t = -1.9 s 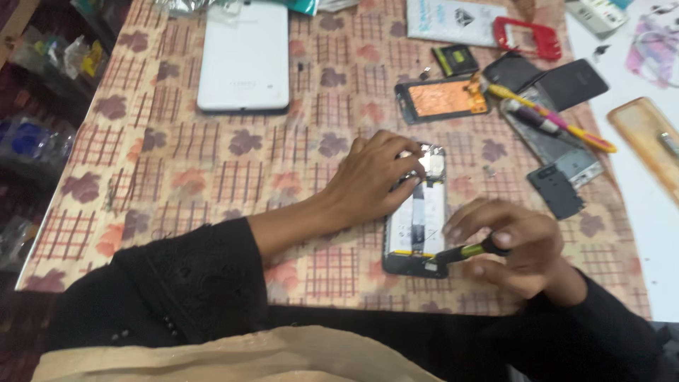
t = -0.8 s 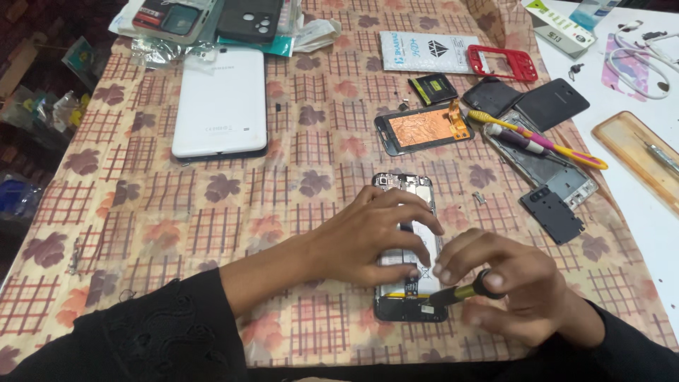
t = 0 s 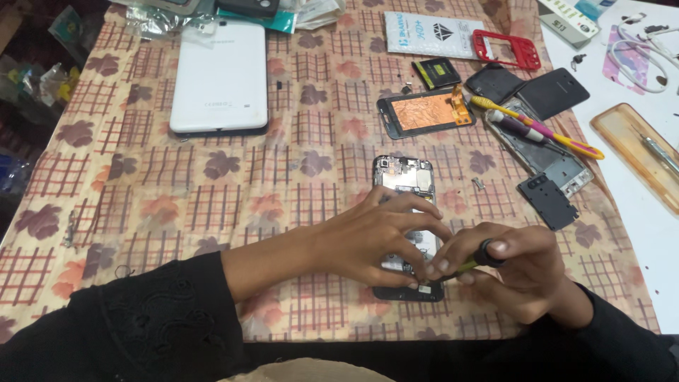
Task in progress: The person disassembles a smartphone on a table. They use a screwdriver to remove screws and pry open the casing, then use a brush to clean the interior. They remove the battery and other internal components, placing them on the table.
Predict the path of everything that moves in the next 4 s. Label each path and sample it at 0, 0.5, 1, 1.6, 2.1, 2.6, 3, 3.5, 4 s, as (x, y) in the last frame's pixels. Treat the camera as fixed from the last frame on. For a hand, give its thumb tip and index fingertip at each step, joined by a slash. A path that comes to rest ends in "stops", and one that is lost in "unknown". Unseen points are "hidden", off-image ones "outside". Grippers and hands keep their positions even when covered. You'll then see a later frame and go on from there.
green and black screwdriver: (465, 265) (469, 273) (519, 277) (473, 290) (469, 295) (469, 304) (472, 303) (468, 299) (466, 288)
left hand: (409, 292)/(417, 281) (407, 296)/(411, 286) (419, 286)/(415, 285) (404, 293)/(409, 288) (409, 293)/(410, 287) (409, 293)/(410, 288) (407, 291)/(410, 287) (409, 288)/(413, 286) (419, 266)/(428, 262)
right hand: (465, 275)/(492, 244) (459, 294)/(498, 253) (510, 292)/(581, 252) (466, 308)/(504, 275) (464, 312)/(498, 281) (471, 319)/(499, 301) (474, 316)/(502, 303) (482, 334)/(508, 303) (468, 300)/(494, 271)

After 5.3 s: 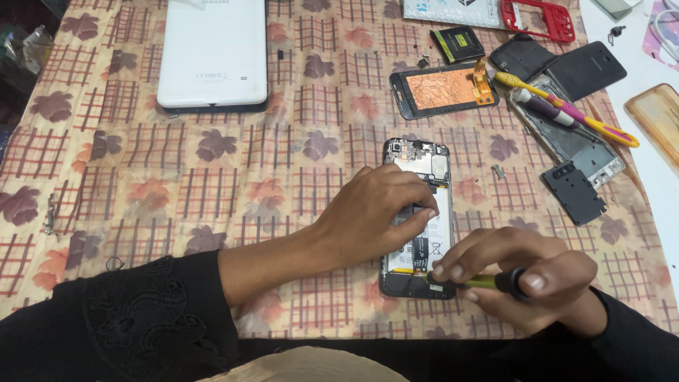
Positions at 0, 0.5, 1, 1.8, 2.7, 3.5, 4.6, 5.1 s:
green and black screwdriver: (477, 281) (470, 282) (477, 265) (473, 275) (570, 266) (536, 248) (495, 283) (503, 283)
black speaker cover: (417, 286) (417, 286) (417, 286) (417, 286) (417, 286) (417, 286) (431, 287) (426, 288)
left hand: (428, 215)/(425, 211) (426, 217)/(426, 214) (427, 217)/(425, 214) (429, 217)/(426, 214) (443, 256)/(435, 245) (335, 203)/(331, 201) (407, 309)/(410, 271) (406, 310)/(405, 274)
right hand: (466, 296)/(525, 268) (465, 300)/(518, 271) (472, 285)/(522, 247) (462, 286)/(513, 261) (523, 263)/(620, 238) (497, 243)/(621, 237) (481, 289)/(553, 273) (487, 293)/(575, 275)

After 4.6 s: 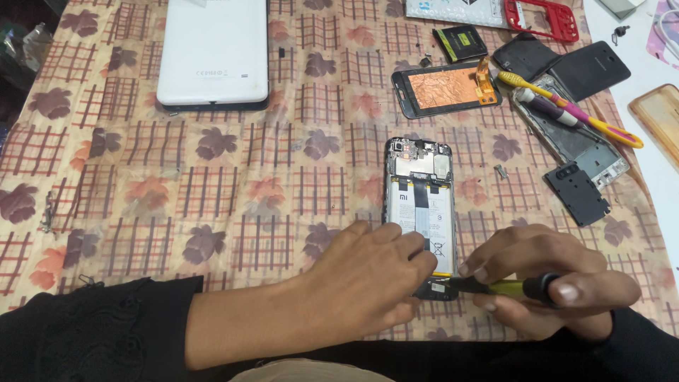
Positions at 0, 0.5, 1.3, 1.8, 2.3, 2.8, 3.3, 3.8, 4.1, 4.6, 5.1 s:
green and black screwdriver: (499, 286) (508, 287) (572, 284) (546, 232) (518, 231) (530, 207) (498, 214) (488, 226) (513, 216) (508, 213) (515, 184)
black speaker cover: (433, 289) (428, 290) (386, 196) (362, 145) (340, 153) (319, 161) stops
left hand: (408, 311)/(412, 273) (408, 312)/(406, 276) (425, 269)/(403, 270) (317, 139)/(312, 150) (298, 190)/(296, 182) (365, 204)/(404, 174) (363, 206)/(403, 176) (367, 209)/(397, 180) (365, 208)/(396, 179) (365, 205)/(399, 177) (375, 208)/(406, 173)
right hand: (484, 292)/(559, 278) (490, 297)/(582, 280) (546, 286)/(595, 259) (522, 228)/(634, 216) (492, 229)/(523, 223) (534, 196)/(504, 190) (498, 212)/(470, 209) (467, 213)/(473, 208) (506, 199)/(489, 206) (516, 205)/(493, 208) (504, 184)/(493, 176)

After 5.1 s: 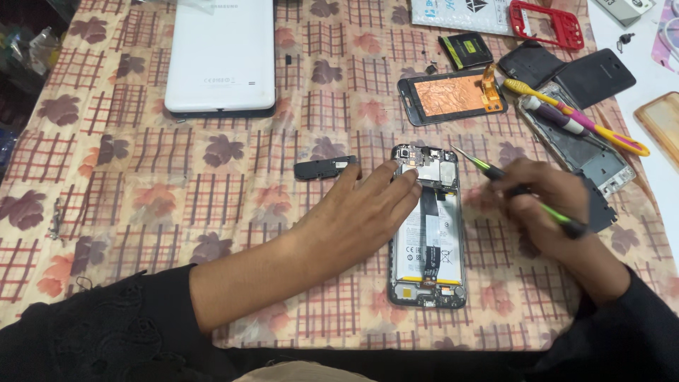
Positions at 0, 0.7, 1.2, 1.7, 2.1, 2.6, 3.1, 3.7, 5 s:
green and black screwdriver: (520, 192) (524, 192) (607, 112) (510, 219) (479, 259) (471, 271) (484, 283) (531, 199) (515, 136)
opened smartphone frame: (426, 226) (432, 234) (432, 233) (429, 223) (424, 209) (423, 209) (424, 209) (425, 210) (427, 251)
white Mi battery: (429, 235) (441, 237) (537, 182) (528, 198) stops
phone motherboard with silver shields: (428, 168) (428, 168) (428, 168) (428, 168) (428, 168) (428, 168) (428, 168) (428, 168) (473, 145)
small black charging circuit board: (440, 297) (440, 297) (440, 297) (440, 297) (441, 280) (445, 279) (470, 243) (496, 204) (506, 232)
left hand: (379, 215)/(411, 180) (409, 209)/(423, 163) (431, 322)/(449, 241) (431, 316)/(420, 241) (427, 295)/(418, 242) (418, 286)/(409, 277) (430, 296)/(414, 282) (421, 303)/(430, 263) (430, 339)/(426, 315)
right hand: (509, 192)/(498, 183) (487, 192)/(508, 177) (575, 122)/(610, 102) (483, 226)/(486, 213) (450, 276)/(463, 256) (449, 277)/(453, 263) (461, 312)/(467, 280) (522, 207)/(514, 196) (492, 127)/(501, 114)

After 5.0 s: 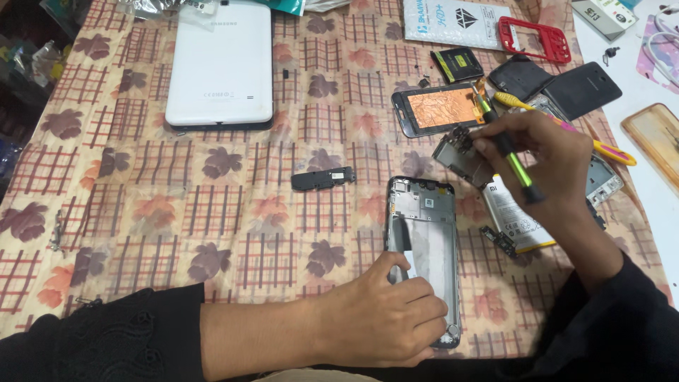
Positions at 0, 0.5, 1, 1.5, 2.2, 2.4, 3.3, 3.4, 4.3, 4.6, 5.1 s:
green and black screwdriver: (505, 147) (514, 136) (505, 149) stops
yellow and pink toothbrush: (565, 126) (565, 126) (557, 120) (583, 106) (478, 184) (480, 199) (522, 200) (520, 182) (514, 253) (476, 251) (483, 266)
left hand: (428, 348)/(423, 323) (431, 348)/(419, 323) (431, 341)/(417, 323) (431, 333)/(422, 318) (426, 328)/(417, 319) (425, 328)/(417, 319) (425, 329)/(416, 319) (425, 330)/(414, 320) (422, 328)/(412, 315) (421, 323)/(412, 313) (429, 349)/(453, 277)
right hand: (483, 139)/(491, 126) (528, 128)/(529, 113) (561, 121)/(562, 115) (591, 119)/(594, 114) (508, 195)/(489, 182) (514, 200)/(484, 189) (543, 212)/(522, 208) (564, 192)/(538, 184) (544, 250)/(512, 251) (506, 249)/(484, 248) (503, 273)/(492, 278)

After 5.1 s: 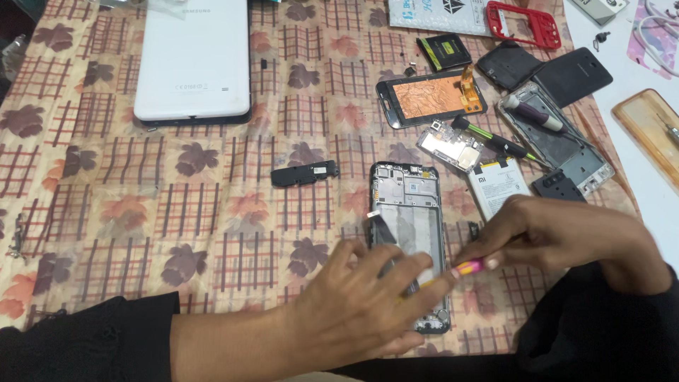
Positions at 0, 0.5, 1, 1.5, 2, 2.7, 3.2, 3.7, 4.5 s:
white Mi battery: (501, 191) (501, 191) (501, 191) (501, 191) (501, 191) (506, 202) (520, 199) (450, 205) (415, 249)
yellow and pink toothbrush: (472, 266) (495, 283) (482, 281) (464, 273) (510, 240) (517, 123) stops
left hand: (418, 349)/(442, 274) (419, 352)/(420, 275) (422, 357)/(419, 277) (386, 338)/(405, 279) (385, 334)/(402, 281) (383, 336)/(415, 276) (399, 350)/(422, 302) (425, 338)/(411, 324) (424, 340)/(409, 324)
right hand: (493, 267)/(482, 272) (535, 276)/(517, 289) (528, 270)/(485, 278) (506, 269)/(471, 272) (548, 240)/(536, 260) (512, 233)/(484, 151) (521, 225)/(520, 158) (484, 184)/(495, 148) (426, 244)/(394, 200)

